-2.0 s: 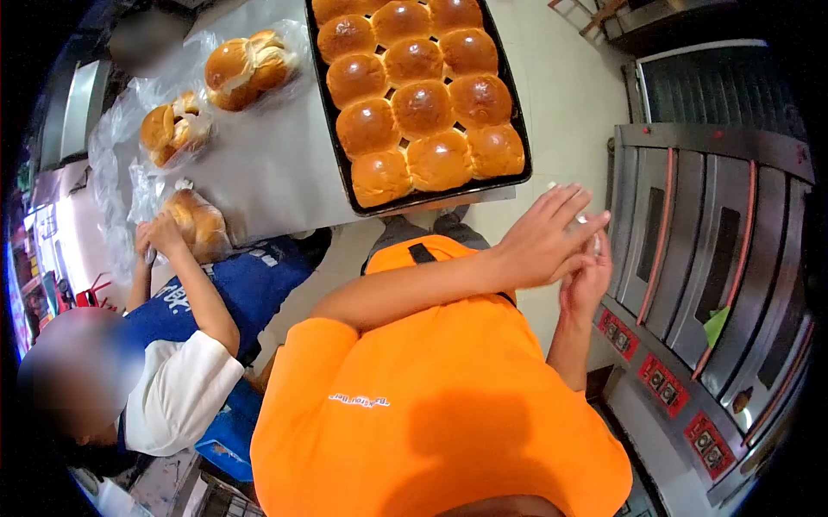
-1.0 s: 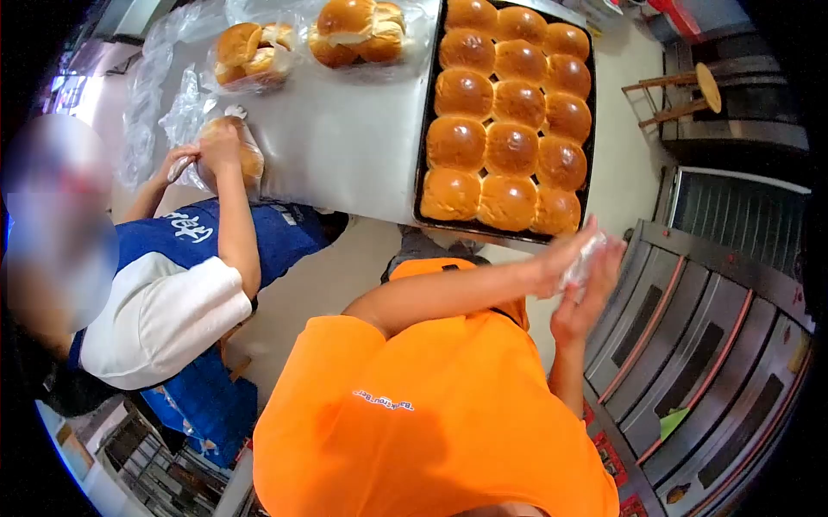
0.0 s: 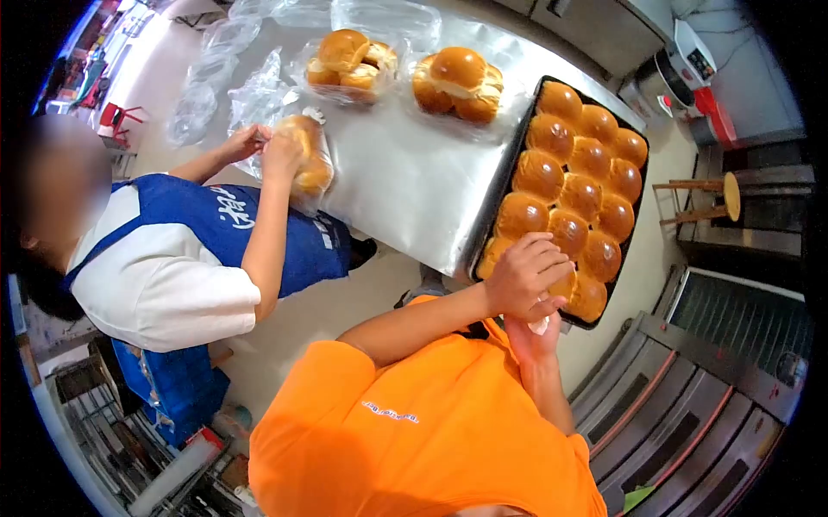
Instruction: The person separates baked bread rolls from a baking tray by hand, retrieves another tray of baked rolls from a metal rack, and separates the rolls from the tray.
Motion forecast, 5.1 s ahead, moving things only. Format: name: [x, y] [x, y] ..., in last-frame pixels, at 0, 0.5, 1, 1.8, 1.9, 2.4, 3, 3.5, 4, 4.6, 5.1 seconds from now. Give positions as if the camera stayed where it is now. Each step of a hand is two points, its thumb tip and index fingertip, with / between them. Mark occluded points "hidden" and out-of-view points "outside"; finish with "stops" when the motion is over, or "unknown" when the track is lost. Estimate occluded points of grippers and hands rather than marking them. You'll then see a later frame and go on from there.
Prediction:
crumpled white tissue: [538, 323] [535, 306] [494, 298] [458, 228] stops
left hand: [568, 302]/[570, 268] [543, 291]/[536, 277] [483, 292]/[478, 290] [456, 228]/[437, 213] [453, 239]/[441, 229] [490, 274]/[480, 263] [496, 280]/[485, 265] [499, 273]/[490, 260] [506, 272]/[488, 257] [502, 254]/[489, 256] [483, 231]/[487, 231]
right hand: [557, 287]/[528, 267] [576, 296]/[542, 292] [634, 302]/[623, 295] [645, 321]/[637, 315] [634, 319]/[628, 314] [605, 311]/[604, 309] [604, 307]/[603, 310] [606, 302]/[601, 306] [607, 309]/[602, 313] [618, 309]/[608, 309] [639, 291]/[626, 292]

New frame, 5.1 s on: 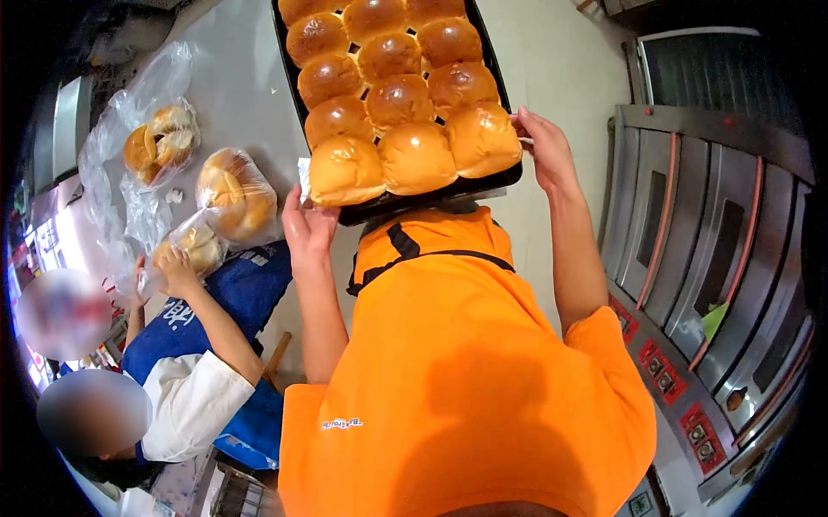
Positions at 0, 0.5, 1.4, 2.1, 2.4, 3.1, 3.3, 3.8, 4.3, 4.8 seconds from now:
block of four bread rolls: [378, 137] [372, 130] [388, 136] [381, 139] [372, 121] [366, 110] [366, 127] [370, 141] [375, 159] [376, 150]
pair of bread rolls: [474, 111] [474, 103] [480, 115] [488, 108] [473, 94] [468, 108] [464, 134] [476, 144] [478, 145] [479, 129]
block of nine bread rolls: [378, 26] [378, 26] [378, 26] [374, 18] [370, 4] outside [369, 7] [361, 5] [362, 14] [369, 28]
left hand: [297, 187]/[311, 179] [297, 181]/[322, 162] [308, 189]/[330, 168] [286, 98]/[323, 96] [260, 104]/[305, 92] [292, 93]/[315, 68] [288, 93]/[321, 76] [292, 107]/[338, 80] [299, 169]/[342, 115] [310, 194]/[320, 135]
right hand: [522, 107]/[509, 119] [540, 115]/[517, 115] [516, 127]/[501, 125] [482, 39]/[455, 56] [505, 21]/[465, 30] [465, 4]/[455, 17] [414, 49]/[415, 71] [383, 68]/[397, 25] [363, 63]/[394, 36] [455, 47]/[446, 84]

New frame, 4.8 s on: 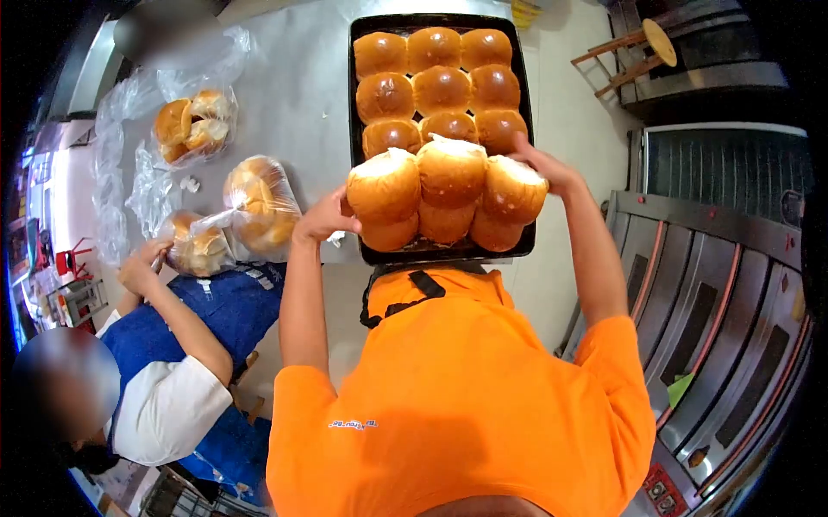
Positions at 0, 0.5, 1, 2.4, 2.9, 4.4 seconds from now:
block of four bread rolls: [418, 203] [407, 192] [377, 130] [294, 162] [469, 146] hidden
pair of bread rolls: [508, 204] [499, 195] [493, 176] [413, 103] stops
left hand: [362, 230]/[374, 176] [359, 205]/[372, 175] [302, 217]/[354, 157] [236, 267]/[285, 174] [332, 279]/[282, 151] unknown
right hand: [516, 133]/[493, 159] [523, 220]/[504, 185] [544, 214]/[485, 151] [474, 207]/[455, 162] [503, 231]/[505, 130] [572, 217]/[574, 208]

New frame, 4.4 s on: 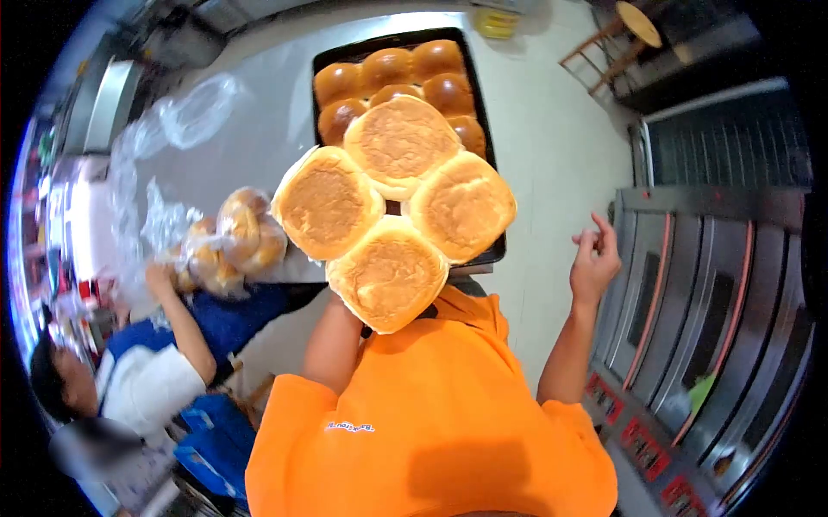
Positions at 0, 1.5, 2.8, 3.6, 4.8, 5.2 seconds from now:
block of four bread rolls: hidden [381, 275] [407, 342] [399, 346] stops
right hand: [587, 230]/[588, 220] [338, 218]/[322, 215] [410, 242]/[415, 235] [384, 247]/[392, 242] [397, 263]/[402, 255] [403, 262]/[409, 253]

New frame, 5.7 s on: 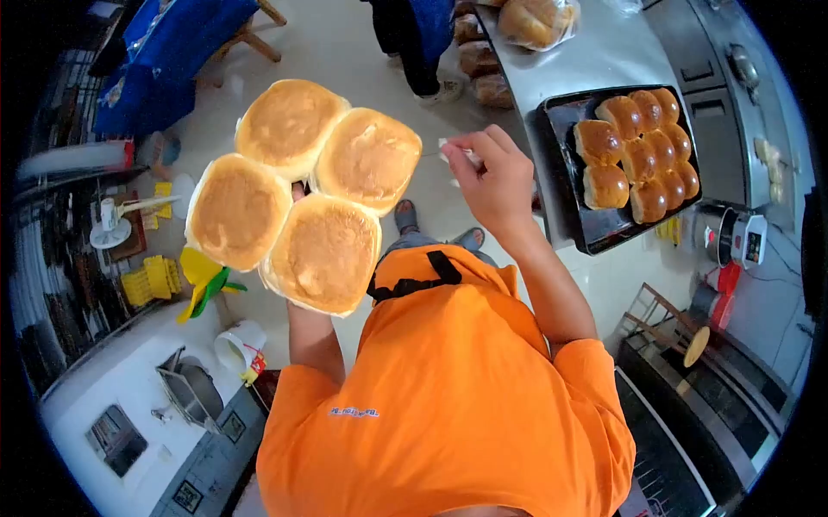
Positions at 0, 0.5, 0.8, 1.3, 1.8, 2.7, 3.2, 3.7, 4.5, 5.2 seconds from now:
crumpled white tissue: [455, 154] [401, 178] [390, 234] hidden hidden [546, 259] hidden hidden [559, 264] [547, 297]
block of four bread rolls: [301, 190] [304, 183] [286, 169] [275, 159] [287, 161] [326, 247] [338, 216] [362, 210] [378, 217] [517, 139]
left hand: [278, 215]/[300, 182] [273, 204]/[293, 167] [255, 193]/[285, 151] [246, 190]/[273, 142] [263, 148]/[306, 107] [329, 227]/[366, 199] [321, 207]/[359, 176] [338, 203]/[379, 177] [344, 201]/[392, 180] [427, 116]/[485, 108]
right hand: [451, 154]/[460, 154] [437, 194]/[429, 194] [421, 236]/[413, 233] [451, 195]/[456, 197] [417, 208]/[430, 211] [523, 238]/[524, 256] [510, 201]/[513, 207] [512, 178]/[531, 190] [551, 246]/[549, 251] [542, 250]/[540, 257]

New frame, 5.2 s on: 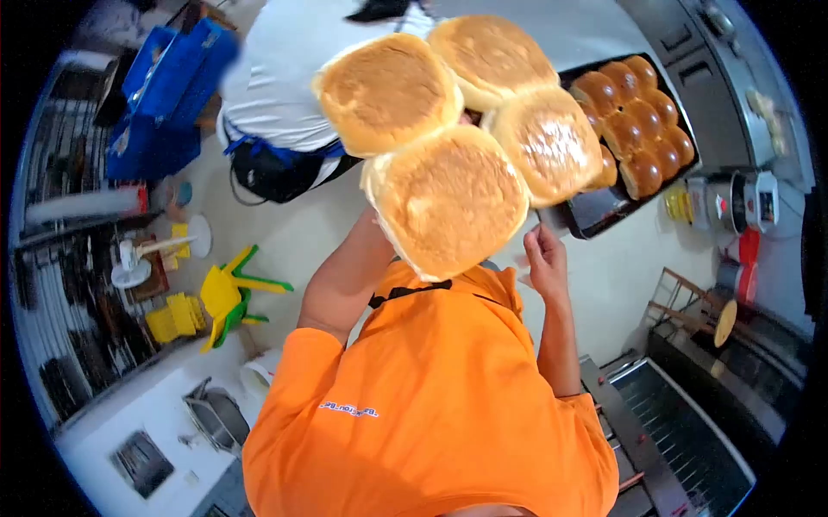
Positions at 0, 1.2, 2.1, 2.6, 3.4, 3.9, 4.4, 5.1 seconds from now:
crumpled white tissue: [527, 277] [562, 203] hidden hidden [509, 57] stops
block of four bread rolls: [466, 127] [423, 200] outside outside [581, 47] [593, 21] [614, 17] outside
left hand: [378, 123]/[432, 105] [371, 164]/[417, 144] outside outside [528, 10]/[562, 44] outside/[595, 11] [604, 33]/[577, 13] outside
right hand: [525, 236]/[525, 243] [590, 179]/[571, 186] outside [641, 35]/[629, 31] [622, 34]/[596, 39] [647, 26]/[625, 29] [662, 67]/[642, 63] outside

